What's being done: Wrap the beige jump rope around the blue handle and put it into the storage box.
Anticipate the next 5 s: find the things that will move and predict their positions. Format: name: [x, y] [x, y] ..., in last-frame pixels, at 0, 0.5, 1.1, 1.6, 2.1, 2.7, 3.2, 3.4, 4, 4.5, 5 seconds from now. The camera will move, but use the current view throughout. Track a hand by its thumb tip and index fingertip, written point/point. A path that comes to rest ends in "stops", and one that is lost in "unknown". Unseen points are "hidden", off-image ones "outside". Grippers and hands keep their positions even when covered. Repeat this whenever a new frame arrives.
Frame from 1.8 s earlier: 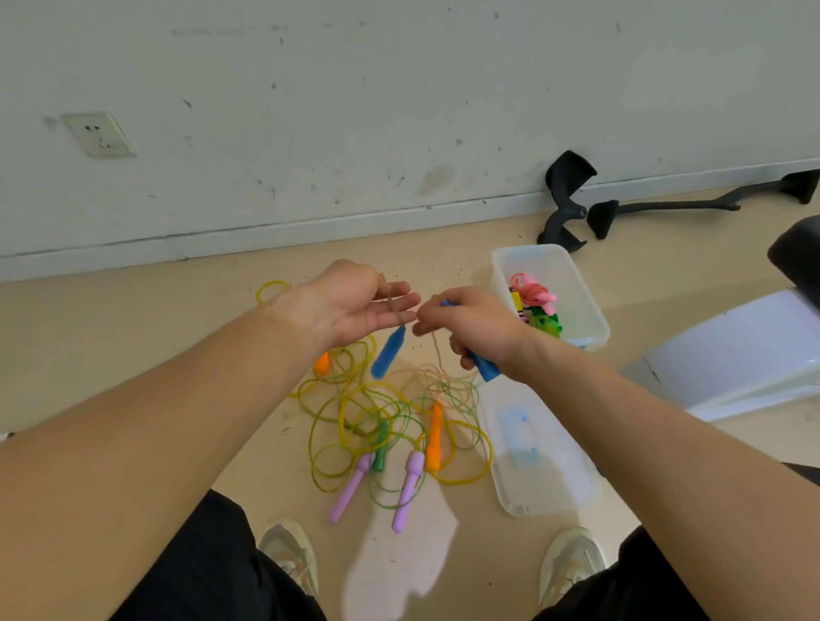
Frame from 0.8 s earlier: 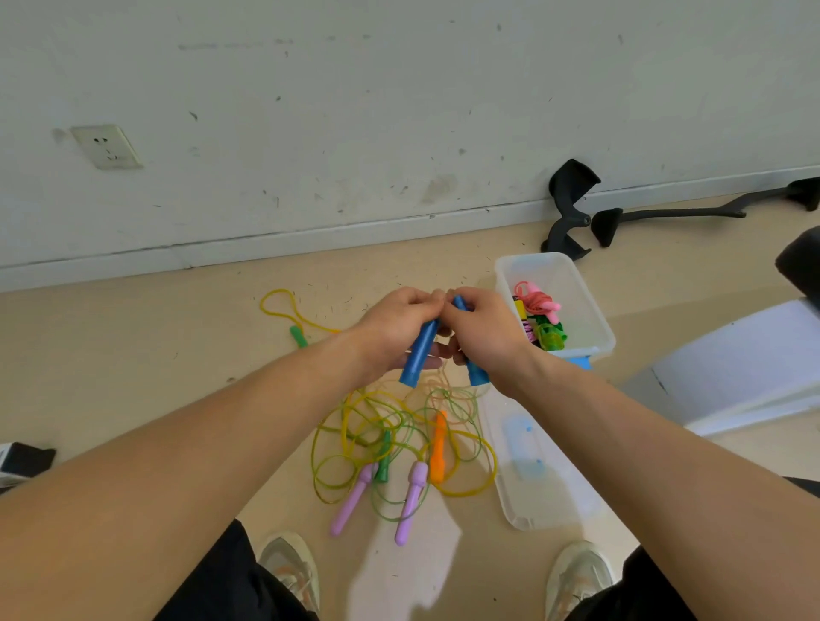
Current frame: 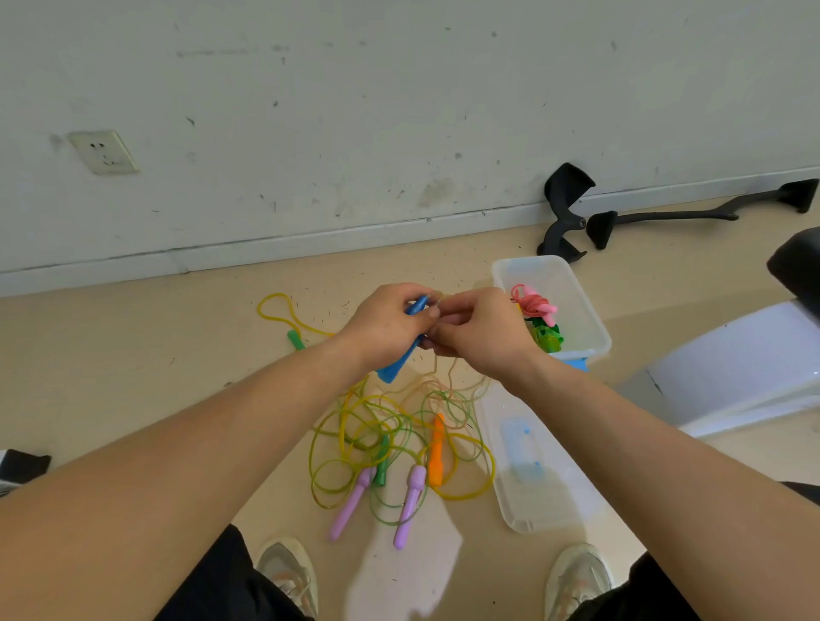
beige jump rope with blue handles: [404, 351] [402, 340] [401, 381] [394, 386] [421, 333] [408, 333] [414, 335] [428, 326] [438, 337] [454, 341] [436, 358]
left hand: [438, 310]/[444, 308] [434, 334]/[448, 339] [449, 342]/[459, 361] [445, 338]/[457, 362] [428, 278]/[447, 282] [416, 276]/[423, 263] [412, 296]/[426, 271] [411, 294]/[423, 272] [438, 313]/[458, 285] [446, 321]/[470, 288] [429, 328]/[448, 314]
right hand: [433, 329]/[421, 326] [458, 299]/[471, 342] [452, 332]/[464, 330] [473, 301]/[478, 309] [456, 292]/[459, 326] [420, 320]/[408, 338] [409, 341]/[409, 345] [395, 373]/[397, 341] [473, 312]/[448, 299] [456, 327]/[419, 343] [441, 326]/[457, 342]

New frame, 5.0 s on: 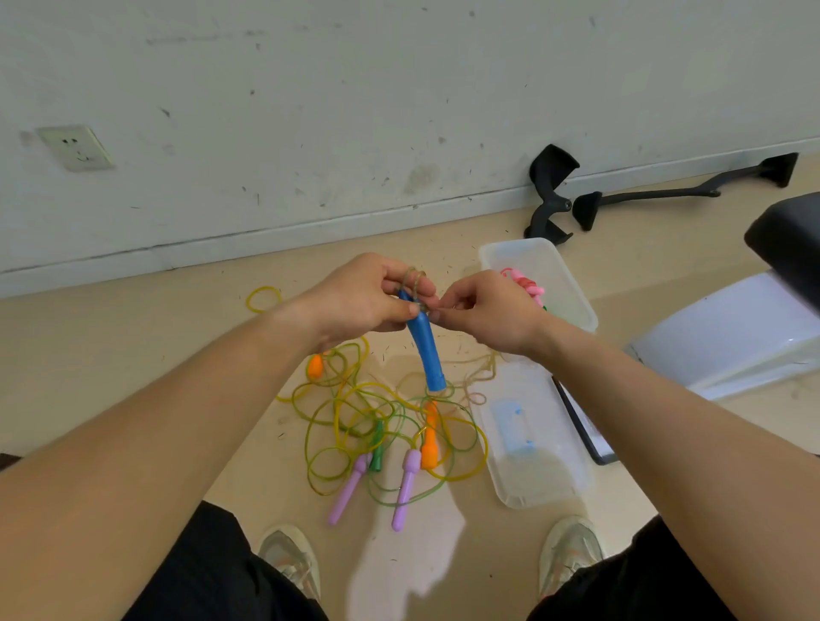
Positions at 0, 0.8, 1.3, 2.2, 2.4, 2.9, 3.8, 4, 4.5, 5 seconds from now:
beige jump rope with blue handles: [423, 341] [419, 333] [415, 347] [415, 360] [412, 372] [421, 379] [420, 361] [415, 358] [410, 352] [410, 367]
left hand: [414, 311]/[432, 297] [417, 309]/[433, 290] [415, 321]/[430, 308] [429, 312]/[431, 312] [423, 328]/[431, 324] [430, 338]/[440, 341] [424, 319]/[439, 326] [422, 316]/[434, 323] [414, 313]/[429, 314] [424, 325]/[430, 335]
right hand: [426, 309]/[443, 324] [446, 317]/[440, 326] [437, 319]/[455, 344] [439, 312]/[440, 317] [436, 315]/[435, 319] [440, 315]/[441, 317] [445, 309]/[444, 299] [434, 305]/[435, 296] [424, 306]/[425, 295] [426, 335]/[441, 324]

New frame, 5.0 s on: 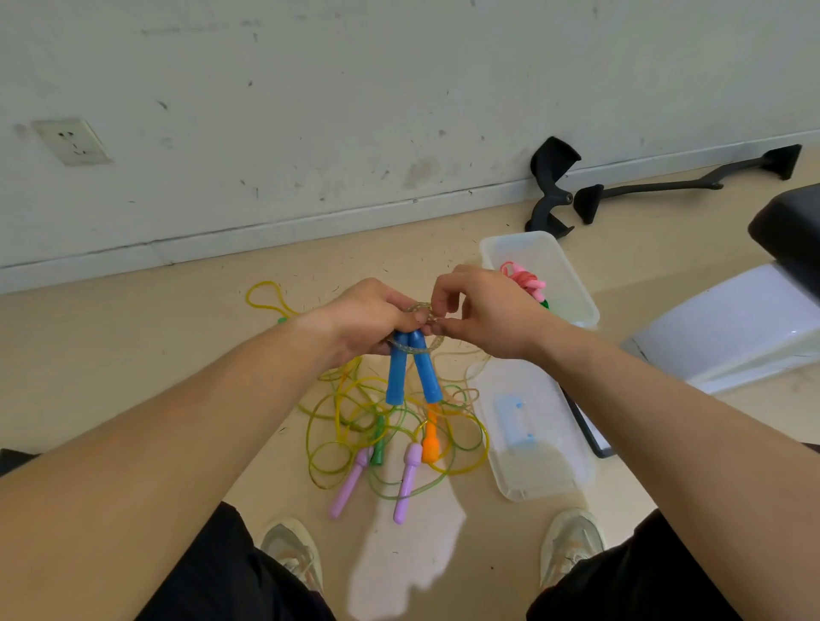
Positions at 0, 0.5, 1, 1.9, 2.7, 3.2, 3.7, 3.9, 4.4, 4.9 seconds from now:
beige jump rope with blue handles: [411, 360] [421, 368] [421, 356] [401, 336] [401, 354] [394, 360] [403, 363] [401, 364] [375, 374] [392, 362]
left hand: [425, 318]/[432, 329] [440, 325]/[428, 312] [449, 332]/[427, 310] [406, 346]/[416, 333] [428, 328]/[428, 317] [421, 332]/[419, 325] [433, 340]/[433, 328] [430, 339]/[430, 330] [402, 341]/[408, 335] [415, 337]/[427, 330]
right hand: [428, 328]/[443, 317] [449, 314]/[449, 308] [439, 302]/[448, 298] [438, 309]/[439, 304] [430, 311]/[426, 315] [445, 277]/[449, 272] [422, 305]/[429, 311] [433, 302]/[440, 316] [486, 283]/[479, 283] [447, 345]/[427, 338]

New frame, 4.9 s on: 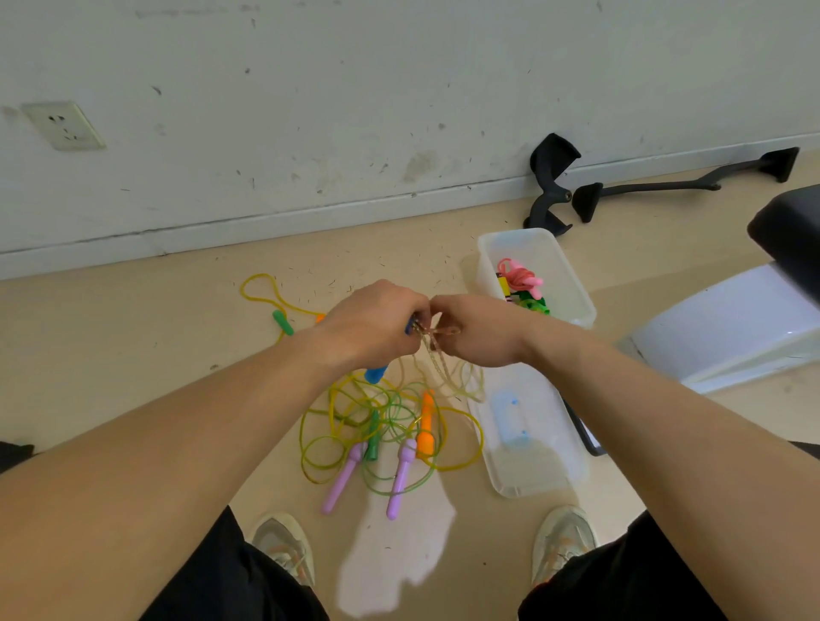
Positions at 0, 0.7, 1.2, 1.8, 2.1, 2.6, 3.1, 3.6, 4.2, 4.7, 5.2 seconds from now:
beige jump rope with blue handles: [388, 356] [380, 358] [364, 359] [372, 359] [379, 359] [365, 357] [370, 353] [374, 349] [384, 354] [360, 353] [407, 325]
left hand: [412, 331]/[425, 324] [405, 326]/[417, 321] [393, 324]/[400, 314] [404, 321]/[413, 312] [408, 321]/[417, 318] [390, 318]/[400, 313] [395, 317]/[404, 307] [398, 312]/[407, 304] [413, 319]/[426, 313] [391, 314]/[400, 296] [433, 312]/[448, 299]
right hand: [444, 340]/[424, 333] [449, 325]/[447, 351] [450, 285]/[484, 319] [433, 291]/[470, 319] [457, 303]/[458, 335] [475, 299]/[488, 324] [444, 280]/[478, 311] [463, 311]/[465, 343] [426, 321]/[432, 338] [468, 307]/[468, 326] [445, 321]/[422, 316]

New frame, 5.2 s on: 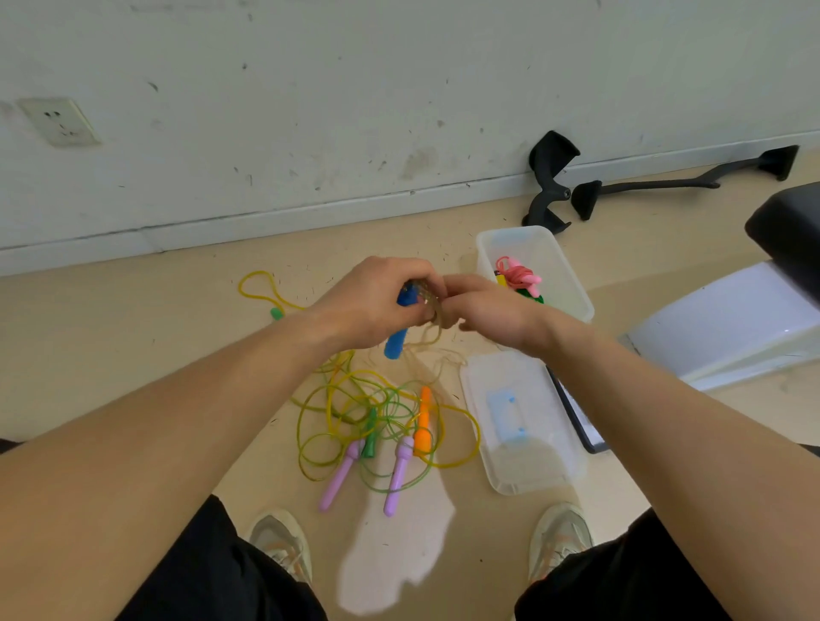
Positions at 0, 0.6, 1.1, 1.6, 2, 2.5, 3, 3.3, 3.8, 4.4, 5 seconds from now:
beige jump rope with blue handles: [402, 323] [398, 317] [413, 318] [427, 303] [427, 304] [427, 309] [423, 314] [424, 320] [422, 327] [424, 329] [411, 329]
left hand: [429, 310]/[444, 296] [425, 285]/[418, 259] [426, 277]/[419, 258] [426, 265]/[414, 255] [415, 270]/[410, 252] [409, 280]/[413, 263] [407, 278]/[406, 270] [411, 291]/[416, 279] [423, 302]/[418, 299] [422, 302]/[421, 301] [405, 304]/[398, 296]
right hand: [440, 318]/[418, 313] [427, 274]/[428, 305] [394, 330]/[436, 340] [408, 316]/[438, 333] [412, 318]/[447, 328] [410, 323]/[450, 328] [407, 328]/[449, 330] [409, 336]/[448, 337] [407, 343]/[449, 346] [409, 342]/[453, 344] [405, 304]/[436, 316]

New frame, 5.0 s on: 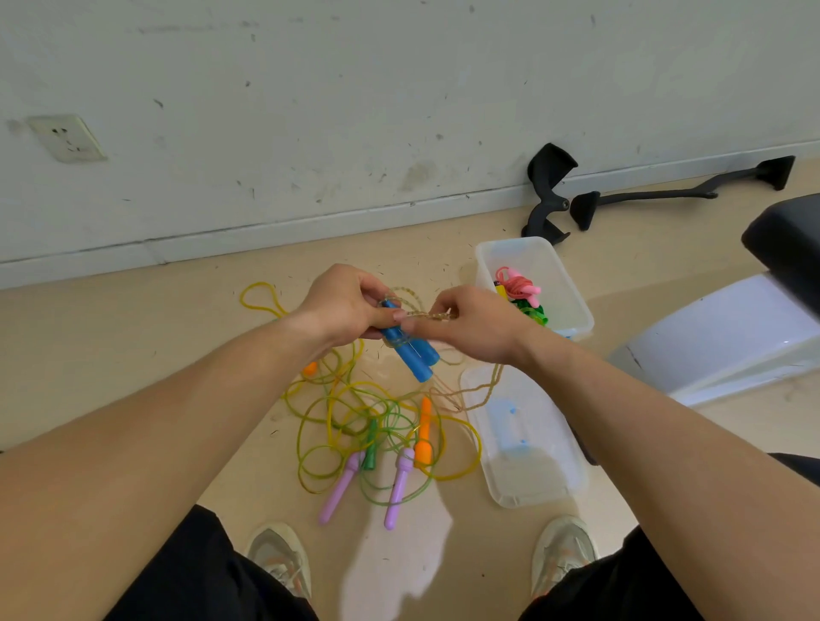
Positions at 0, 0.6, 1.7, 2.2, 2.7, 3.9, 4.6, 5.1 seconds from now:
beige jump rope with blue handles: [410, 342] [406, 353] [413, 351] [450, 306] [409, 275] [448, 273] [410, 295] [442, 314]
left hand: [404, 318]/[397, 310] [403, 328]/[394, 328] [404, 333]/[398, 321] [415, 297]/[414, 284] [386, 267]/[377, 262] [410, 268]/[405, 260] [396, 283]/[392, 271] [407, 297]/[406, 283]
right hand: [404, 317]/[435, 329] [411, 296]/[429, 320] [423, 280]/[434, 295] [454, 275]/[463, 292] [404, 298]/[415, 331] [456, 287]/[457, 309] [419, 289]/[435, 300] [442, 284]/[462, 307]

